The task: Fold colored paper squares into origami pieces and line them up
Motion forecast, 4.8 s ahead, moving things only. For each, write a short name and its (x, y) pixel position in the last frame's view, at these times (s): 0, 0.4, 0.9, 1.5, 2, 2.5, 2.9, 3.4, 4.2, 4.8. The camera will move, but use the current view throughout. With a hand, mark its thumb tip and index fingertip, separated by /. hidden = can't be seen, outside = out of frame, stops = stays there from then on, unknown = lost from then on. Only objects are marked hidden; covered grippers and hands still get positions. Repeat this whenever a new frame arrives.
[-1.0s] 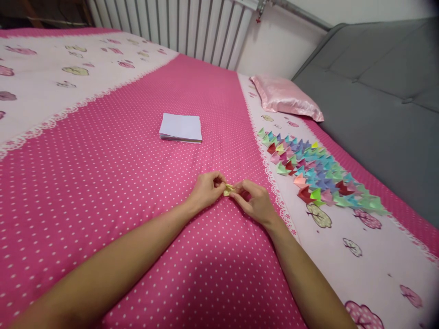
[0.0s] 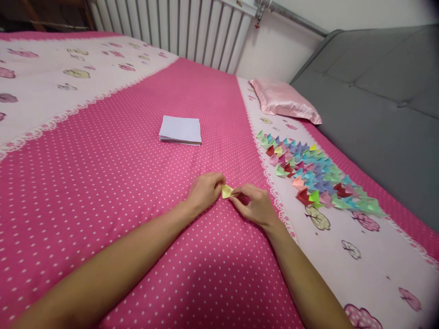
yellow origami piece: (227, 191) (229, 193) (229, 192) (231, 194) (230, 200) stops
left hand: (219, 185)/(224, 186) (223, 190)/(227, 194) (226, 193)/(229, 195) (228, 192)/(229, 197) (229, 199)/(228, 204) (227, 198)/(225, 203) (225, 197)/(225, 201) (226, 198)/(225, 202) (225, 198)/(223, 201) (223, 199)/(221, 201)
right hand: (233, 197)/(231, 196) (228, 203)/(226, 195) (230, 199)/(228, 202) (236, 194)/(237, 196) (234, 200)/(232, 203) (233, 199)/(231, 201) (231, 198)/(229, 197) (231, 199)/(230, 198) (235, 200)/(234, 203) (235, 201)/(233, 205)

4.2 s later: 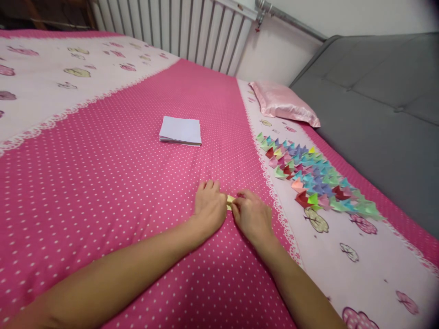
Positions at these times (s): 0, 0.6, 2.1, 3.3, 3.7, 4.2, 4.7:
yellow origami piece: (230, 202) (229, 202) (293, 179) (286, 184) stops
left hand: (225, 200)/(222, 202) (223, 200)/(220, 202) (213, 171)/(215, 175) (181, 145)/(180, 136) (159, 139)/(161, 128) (162, 141)/(163, 133) (163, 142)/(162, 133)
right hand: (234, 202)/(233, 205) (235, 203)/(233, 206) (301, 190)/(296, 186) (253, 188)/(251, 179) (253, 189)/(251, 182) (252, 189)/(249, 184) (252, 190)/(249, 185)

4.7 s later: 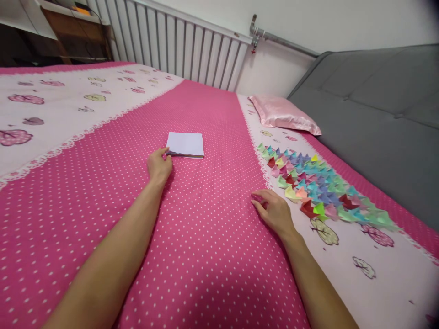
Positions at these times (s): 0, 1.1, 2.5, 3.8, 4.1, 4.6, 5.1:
lavender paper square: (185, 143) (189, 142) (192, 141) (201, 171) (215, 209) (208, 210) (207, 203)
left hand: (169, 156)/(168, 147) (178, 161)/(179, 149) (186, 158)/(186, 152) (204, 192)/(208, 191) (184, 236)/(194, 237) (197, 199)/(202, 187) (211, 208)/(212, 188)
right hand: (255, 201)/(252, 195) (255, 201)/(251, 196) (254, 201)/(251, 197) (259, 200)/(259, 185) (264, 196)/(265, 184) (207, 186)/(204, 169) (203, 198)/(205, 182)

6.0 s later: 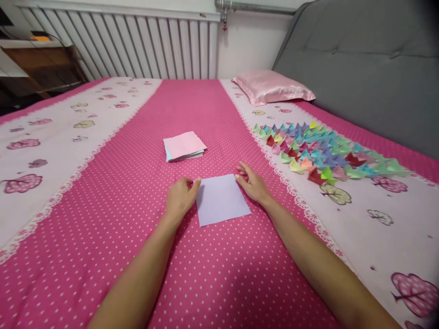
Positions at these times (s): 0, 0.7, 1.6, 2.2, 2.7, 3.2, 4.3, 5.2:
lavender paper square: (221, 198) (219, 214) (224, 193) (220, 192) (219, 194) (218, 194) (221, 194) (217, 182)
left hand: (200, 179)/(194, 185) (217, 193)/(222, 186) (209, 181)/(212, 177) (221, 195)/(220, 178) (219, 196)/(215, 181) (215, 194)/(205, 179) (199, 202)/(205, 195) (202, 191)/(196, 194)
right hand: (236, 176)/(238, 161) (237, 174)/(231, 171) (234, 185)/(239, 181) (215, 199)/(211, 177) (214, 198)/(215, 180) (219, 194)/(222, 177) (242, 193)/(236, 188) (233, 185)/(238, 182)

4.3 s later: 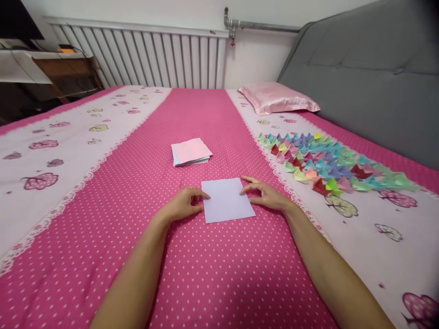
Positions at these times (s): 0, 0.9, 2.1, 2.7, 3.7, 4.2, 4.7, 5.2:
lavender paper square: (226, 199) (222, 187) (219, 190) (220, 190) (238, 174) (220, 191) (222, 195) (226, 182)
left hand: (204, 206)/(210, 199) (207, 196)/(201, 198) (220, 203)/(214, 185) (221, 201)/(204, 183) unknown
right hand: (247, 200)/(241, 195) (237, 192)/(242, 189) (220, 206)/(220, 185) (227, 204)/(234, 179) (251, 179)/(249, 178) (224, 210)/(217, 211) (231, 195)/(226, 194) (231, 191)/(227, 186)

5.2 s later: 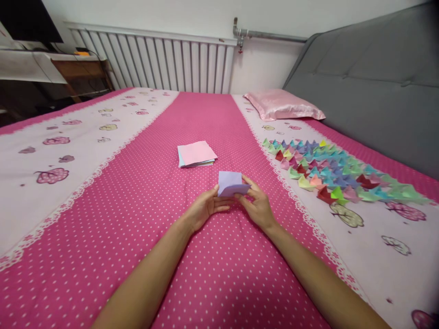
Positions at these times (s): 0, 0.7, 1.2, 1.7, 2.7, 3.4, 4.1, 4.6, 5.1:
lavender paper square: (232, 185) (232, 189) (236, 204) (231, 207) (232, 207) (235, 198) (233, 190) (231, 188) (219, 187)
left hand: (220, 186)/(232, 191) (230, 196)/(234, 198) (235, 204)/(233, 210) (231, 199)/(232, 204) (228, 193)/(226, 203) (234, 207)/(230, 203) (229, 198)/(228, 197) (223, 191)/(229, 189) (219, 189)/(223, 185)
right hand: (236, 194)/(232, 188) (236, 193)/(241, 188) (236, 196)/(235, 197) (235, 196)/(236, 199) (237, 192)/(233, 197) (245, 186)/(237, 189) (241, 189)/(240, 185) (244, 192)/(239, 193) (238, 199)/(232, 198)

